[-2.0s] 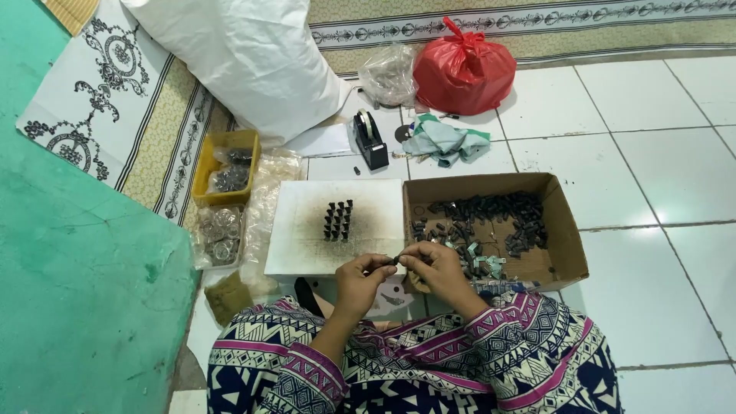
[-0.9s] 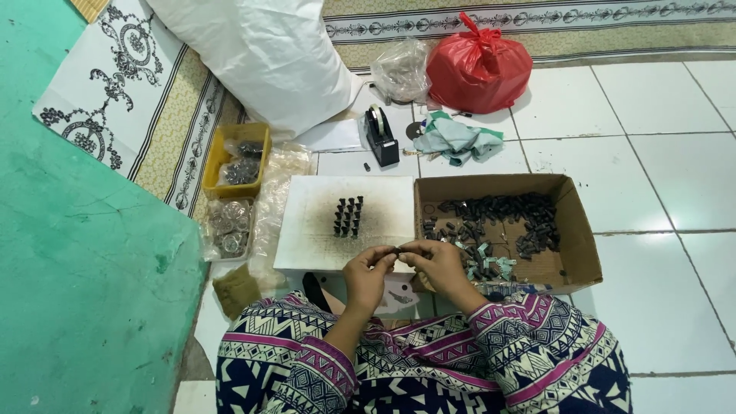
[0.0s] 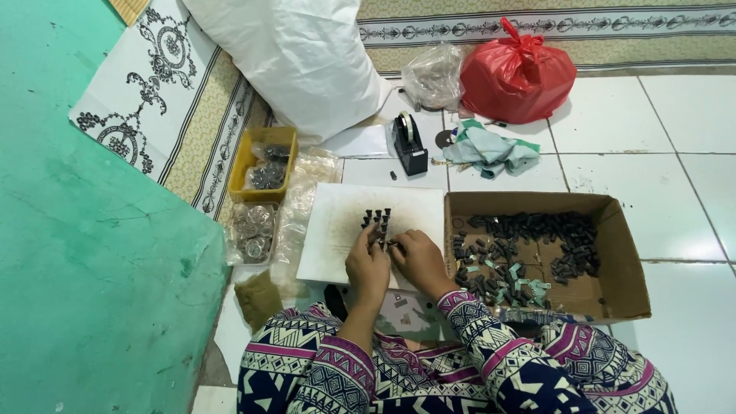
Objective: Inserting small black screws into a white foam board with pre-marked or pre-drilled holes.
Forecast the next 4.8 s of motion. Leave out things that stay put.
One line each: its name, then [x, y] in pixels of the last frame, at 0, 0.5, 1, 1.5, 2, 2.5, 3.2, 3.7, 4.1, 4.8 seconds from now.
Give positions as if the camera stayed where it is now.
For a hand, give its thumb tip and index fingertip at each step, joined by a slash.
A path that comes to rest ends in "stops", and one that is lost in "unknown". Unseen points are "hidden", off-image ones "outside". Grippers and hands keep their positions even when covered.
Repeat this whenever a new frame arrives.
small black screw: hidden hidden hidden hidden hidden [476, 249] [441, 279] [433, 271] stops
left hand: [374, 245]/[377, 225] [395, 249]/[401, 242] [483, 288]/[489, 278] [485, 280]/[488, 271] [495, 264]/[496, 243] [482, 259]/[475, 250] [441, 290]/[441, 278] [439, 282]/[435, 273] stops
right hand: [394, 248]/[395, 241] [422, 241]/[422, 229] [508, 274]/[509, 268] [498, 270]/[499, 276] [494, 260]/[494, 256] [484, 259]/[483, 255] [451, 284]/[447, 284] [453, 270]/[452, 266] [449, 273]/[444, 271] [445, 277]/[444, 274]

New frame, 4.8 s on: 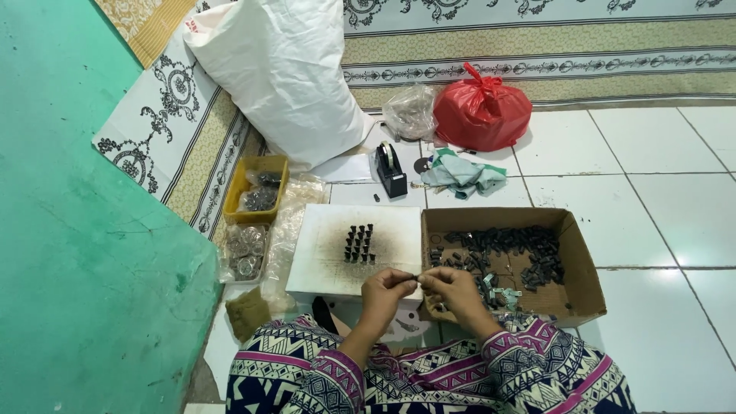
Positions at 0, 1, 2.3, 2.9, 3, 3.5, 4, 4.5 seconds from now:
small black screw: [415, 277] [377, 243] [381, 249] stops
small black screw: hidden hidden hidden hidden [472, 266] [458, 275] [436, 289] [427, 287]
left hand: [414, 285]/[409, 276] [367, 244]/[376, 234] [462, 282]/[467, 278] [465, 279]/[467, 276] [468, 274]/[471, 270] [453, 285]/[454, 276] [436, 300]/[433, 288] [424, 296]/[424, 287]
right hand: [419, 280]/[419, 279] [383, 248]/[380, 242] [478, 279]/[483, 284] [479, 272]/[477, 275] [474, 274]/[473, 274] [463, 278]/[460, 280] [444, 292]/[441, 293] [435, 290]/[432, 289]

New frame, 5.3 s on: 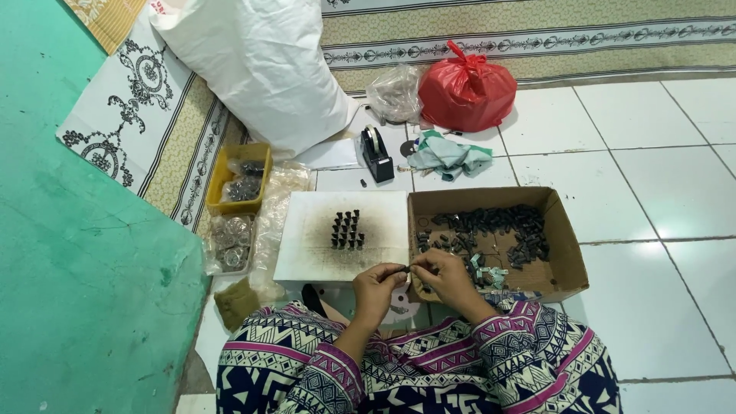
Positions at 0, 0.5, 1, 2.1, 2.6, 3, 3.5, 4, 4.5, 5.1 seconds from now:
small black screw: [406, 269] [408, 278] [392, 246] hidden [365, 227] stops
small black screw: hidden hidden hidden hidden hidden hidden hidden [432, 241] [406, 271] [410, 264]
left hand: [403, 274]/[403, 268] [404, 285]/[405, 279] [384, 251]/[387, 244] [357, 221]/[360, 211] [433, 256]/[441, 250] [454, 270]/[454, 266] [455, 268]/[450, 259] [433, 246]/[435, 240] [406, 277]/[404, 271] [410, 273]/[409, 265]
right hand: [415, 268]/[411, 265] [415, 280]/[413, 278] [396, 250]/[396, 244] [382, 228]/[378, 219] [489, 247]/[486, 241] [476, 251]/[477, 252] [461, 249]/[465, 251] [437, 242]/[439, 243] [414, 272]/[414, 269] [418, 263]/[416, 260]

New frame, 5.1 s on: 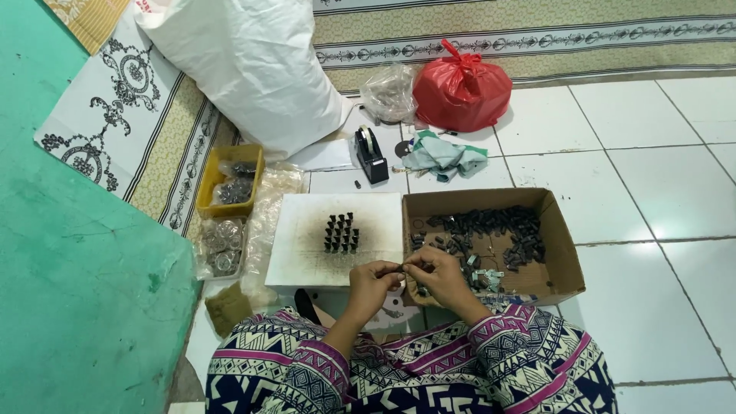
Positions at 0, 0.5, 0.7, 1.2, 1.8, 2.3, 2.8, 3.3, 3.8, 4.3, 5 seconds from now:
small black screw: [400, 268] [403, 268] [403, 271] [400, 267] [374, 231] [361, 221] [356, 224] stops
left hand: [399, 277]/[398, 269] [398, 278]/[398, 269] [398, 281]/[399, 272] [396, 276]/[397, 268] [341, 229]/[344, 217] [345, 228]/[349, 214] [347, 225]/[351, 211] [400, 250]/[404, 241] [448, 268]/[452, 265] [452, 261]/[451, 250] [388, 280]/[385, 273]
right hand: [407, 267]/[404, 264] [409, 266]/[406, 263] [410, 271]/[406, 268] [406, 264]/[405, 261] [373, 230]/[376, 224] [364, 217]/[362, 212] [362, 225]/[362, 215] [478, 238]/[476, 231] [466, 249]/[473, 248] [463, 246]/[466, 249] [397, 275]/[395, 272]

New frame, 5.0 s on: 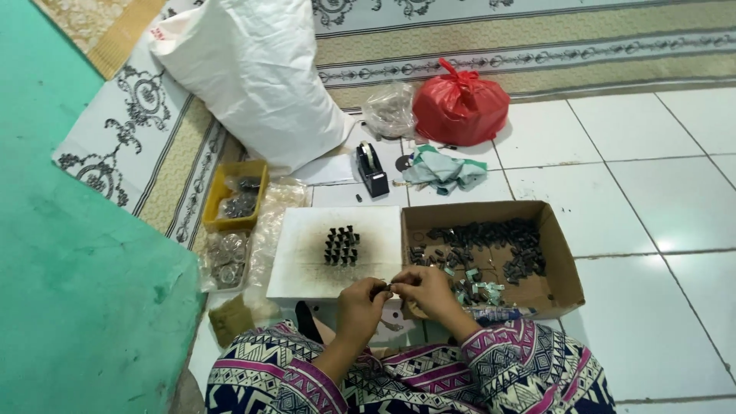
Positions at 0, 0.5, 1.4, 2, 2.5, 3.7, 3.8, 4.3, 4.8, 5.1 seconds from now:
small black screw: [389, 287] [392, 279] [393, 280] [394, 273] [378, 253] [356, 230] stops
left hand: [386, 294]/[383, 287] [386, 285]/[386, 282] [384, 286]/[385, 282] [386, 279]/[387, 275] [365, 257]/[370, 249] [370, 238]/[371, 224] [386, 247]/[389, 234] [436, 286]/[442, 277] [437, 288]/[434, 284] [443, 276]/[437, 268]
right hand: [395, 289]/[394, 285] [395, 281]/[394, 275] [398, 279]/[394, 280] [395, 274]/[395, 265] [374, 257]/[377, 250] [397, 227]/[394, 216] [427, 233]/[425, 222] [447, 273]/[452, 269] [445, 271]/[450, 279] [444, 267]/[452, 272]

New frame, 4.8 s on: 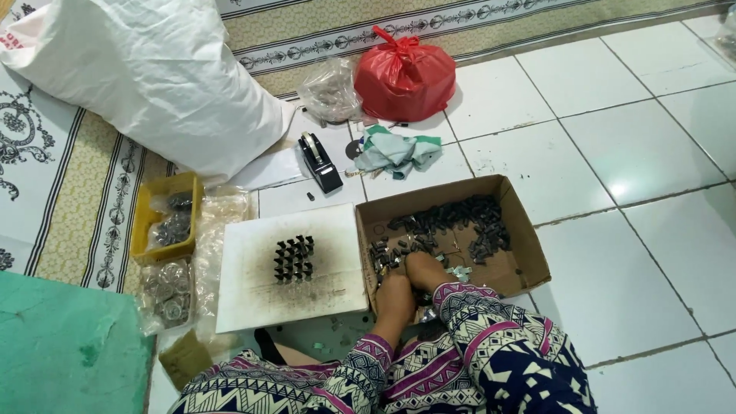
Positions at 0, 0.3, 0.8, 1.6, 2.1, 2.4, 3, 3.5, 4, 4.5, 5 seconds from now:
small black screw: hidden hidden [367, 288] [353, 304] [353, 302] [350, 301] [354, 305] [340, 292] [318, 282] [310, 280] hidden
left hand: [404, 291]/[400, 286] [408, 281]/[401, 272] [363, 299]/[360, 290] [347, 311]/[348, 307] [352, 310]/[352, 301] [351, 309]/[351, 300] [351, 313]/[351, 306] [335, 301]/[336, 292] [295, 296]/[299, 278] [297, 291]/[297, 265] [307, 289]/[307, 265]
right hand: [411, 268]/[418, 276] [410, 266]/[418, 271] [373, 294]/[379, 286] [356, 305]/[362, 299] [356, 302]/[359, 300] [360, 295]/[361, 290] [359, 307]/[361, 303] [350, 299]/[345, 291] [326, 282]/[323, 276] [316, 282]/[317, 277] [336, 267]/[333, 256]

